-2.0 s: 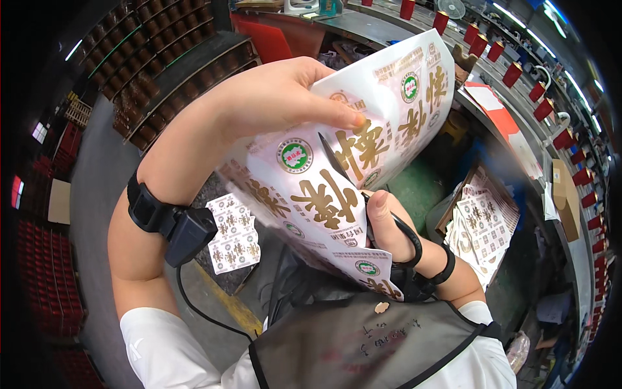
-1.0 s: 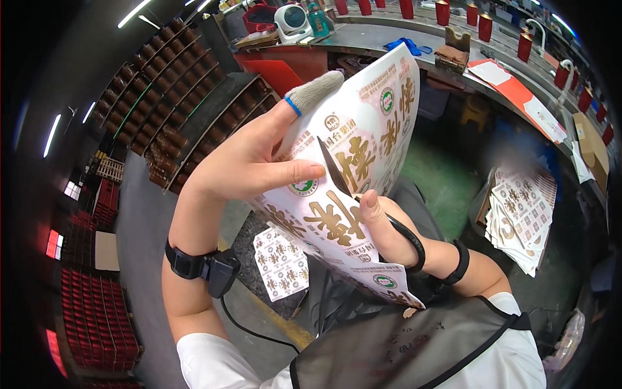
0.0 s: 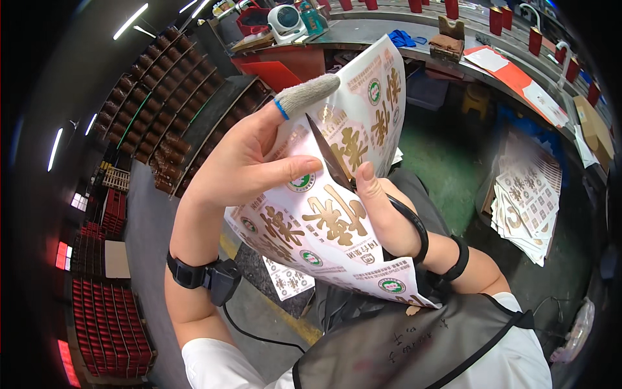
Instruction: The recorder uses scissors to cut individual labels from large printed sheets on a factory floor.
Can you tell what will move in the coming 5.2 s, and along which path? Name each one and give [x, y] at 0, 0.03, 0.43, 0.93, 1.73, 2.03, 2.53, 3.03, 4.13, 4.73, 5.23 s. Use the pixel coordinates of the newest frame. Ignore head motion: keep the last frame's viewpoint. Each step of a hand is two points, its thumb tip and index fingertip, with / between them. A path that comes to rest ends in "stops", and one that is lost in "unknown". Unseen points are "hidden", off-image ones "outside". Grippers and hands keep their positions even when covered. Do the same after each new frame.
black-handled scissors: [356, 188] [356, 188] [355, 192] [339, 180] [341, 167] [345, 181] [357, 209] [449, 147] [445, 130] [398, 124] [403, 125]
gold-printed label sheet section: [311, 233] [311, 234] [311, 234] [312, 245] [323, 238] [329, 251] [337, 248] [323, 256] [321, 262] [236, 286] [284, 273]
gold-printed label sheet section: [374, 107] [374, 108] [374, 119] [367, 106] [327, 105] [327, 129] [343, 148] [343, 165] [401, 133] [377, 146] [386, 150]
left hand: [318, 165]/[323, 91] [319, 165]/[324, 92] [318, 173]/[321, 98] [306, 162]/[301, 86] [296, 154]/[298, 79] [306, 185]/[319, 115] [307, 206]/[329, 145] [291, 217]/[316, 151] [263, 225]/[269, 212] [234, 263]/[231, 265] [285, 254]/[285, 254]
right hand: [363, 160]/[326, 209] [364, 160]/[324, 209] [366, 165]/[312, 199] [349, 155]/[293, 184] [342, 136]/[297, 171] [346, 153]/[306, 196] [351, 178]/[329, 220] [445, 156]/[434, 156] [429, 125]/[430, 123] [396, 123]/[393, 134] [401, 125]/[402, 123]

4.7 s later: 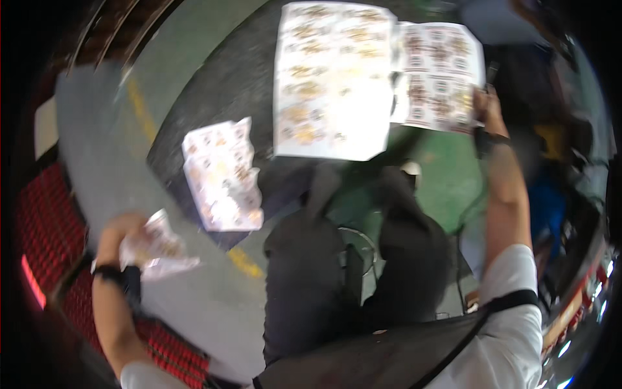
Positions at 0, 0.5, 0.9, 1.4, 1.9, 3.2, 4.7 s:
black-handled scissors: [489, 88] [487, 85] [410, 143] [404, 139] [407, 145] [527, 283] outside
gold-printed label sheet section: [157, 248] [216, 195] [220, 173] [220, 173] [220, 173] [220, 173] hidden
large gold-printed label sheet: [333, 81] [333, 81] [333, 81] [335, 98] [336, 101] [431, 341] outside
left hand: [150, 244]/[146, 239] [221, 185]/[222, 181] [272, 153]/[260, 138] [273, 140]/[272, 137] [287, 125]/[292, 132] [382, 324]/[413, 306] [280, 319]/[278, 291]
right hand: [487, 85]/[471, 87] [486, 84]/[486, 79] [400, 140]/[401, 133] [393, 142]/[397, 138] [392, 144]/[397, 142] [554, 295]/[518, 257] outside

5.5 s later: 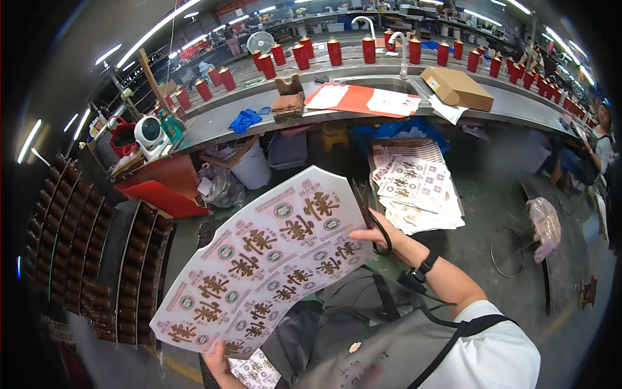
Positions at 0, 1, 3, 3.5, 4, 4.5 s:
black-handled scissors: [369, 219] [275, 96] [526, 163] [548, 224] [591, 230] [581, 216]
large gold-printed label sheet: [267, 263] [273, 284] [313, 241] [318, 267] [349, 225] [375, 244]
blue plastic scraper: [263, 111] [263, 111] [505, 145] [540, 196] [587, 214] [583, 206]
left hand: [221, 341]/[208, 329] [227, 348]/[230, 348] [261, 280]/[267, 281] [287, 275]/[293, 275] [303, 268]/[306, 268] [304, 275]/[305, 274]
right hand: [352, 235]/[346, 215] [273, 102]/[273, 98] [514, 151]/[522, 154] [545, 207]/[548, 209] [590, 218]/[590, 223] [581, 208]/[581, 211]

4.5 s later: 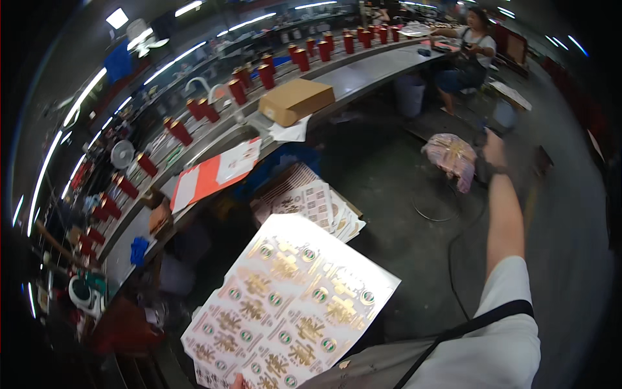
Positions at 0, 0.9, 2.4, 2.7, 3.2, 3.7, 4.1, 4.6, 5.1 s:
black-handled scissors: [488, 136] [472, 93] [455, 46] [465, 44] [442, 70] [350, 128] [254, 152] [198, 190] [206, 194]
large gold-printed label sheet: [287, 306] [305, 223] [315, 106] [314, 117] [324, 105] [255, 203] [217, 277] [200, 310] [204, 327]
blue plastic scraper: [484, 124] [459, 88] [453, 45] [442, 43] [418, 42] hidden hidden hidden hidden
left hand: [246, 365]/[249, 361] [228, 239]/[232, 244] [256, 110]/[255, 117] [254, 129]/[256, 136] [274, 126]/[276, 131] [208, 239]/[211, 240] [180, 315]/[185, 320] [171, 354]/[177, 358] [175, 375]/[180, 380]
right hand: [483, 129]/[484, 131] [466, 90]/[469, 91] [454, 45]/[456, 46] [462, 43]/[462, 45] [438, 58]/[439, 67] [345, 129]/[348, 132] [250, 157]/[253, 157] [198, 194]/[199, 187] [203, 193]/[202, 192]

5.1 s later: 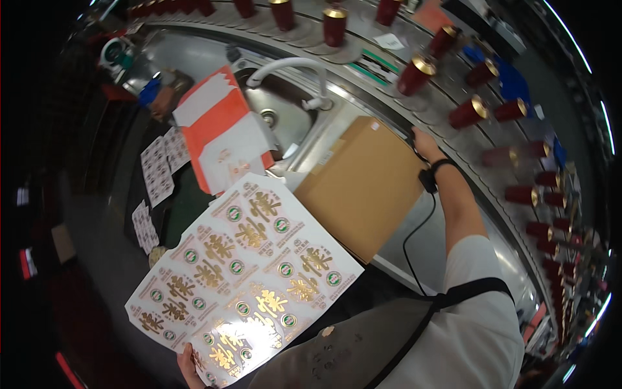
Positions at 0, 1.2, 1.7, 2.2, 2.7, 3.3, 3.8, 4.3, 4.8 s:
black-handled scissors: [415, 143] [204, 86] [100, 177] [85, 266] [71, 269] [56, 257] [57, 255] stops
large gold-printed label sheet: [248, 282] [141, 272] [87, 234] [63, 234] [58, 228] [54, 227] [56, 230] stops
small dark scraper: hidden [192, 86] [150, 86] [106, 91] stops
left hand: [188, 344]/[183, 337] [119, 329]/[122, 327] [84, 309]/[84, 302] [67, 296]/[67, 287] [63, 296]/[63, 285] [63, 298]/[63, 289] [63, 301]/[61, 291] stops
right hand: [416, 138]/[413, 129] [199, 82]/[205, 78] [90, 170]/[109, 187] [80, 272]/[92, 274] [63, 268]/[79, 275] [45, 249]/[65, 265] [47, 249]/[69, 266] [44, 235]/[69, 265] [49, 241]/[72, 265]

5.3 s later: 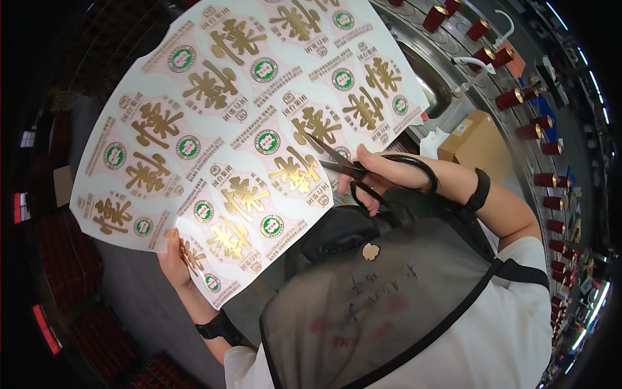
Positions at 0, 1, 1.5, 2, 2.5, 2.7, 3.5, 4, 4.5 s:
black-handled scissors: [355, 170] [356, 181] [359, 175] [337, 141] [312, 127] [304, 122] [288, 167] [305, 126] [294, 111]
large gold-printed label sheet: [243, 136] [251, 140] [252, 134] [236, 116] [210, 116] [203, 119] [205, 125] [213, 107] [204, 92]
left hand: [172, 233]/[172, 218] [172, 235]/[169, 219] [174, 235]/[174, 221] [172, 240]/[180, 229] [172, 246]/[181, 232] [175, 245]/[183, 232] [73, 178]/[89, 142] [104, 89]/[117, 68] [93, 81]/[107, 59]
right hand: [356, 148]/[344, 195] [367, 156]/[352, 202] [365, 161]/[363, 202] [340, 133]/[319, 159] [321, 102]/[285, 145] [305, 87]/[262, 126] [293, 166]/[291, 180] [319, 70]/[263, 137] [300, 75]/[261, 145]

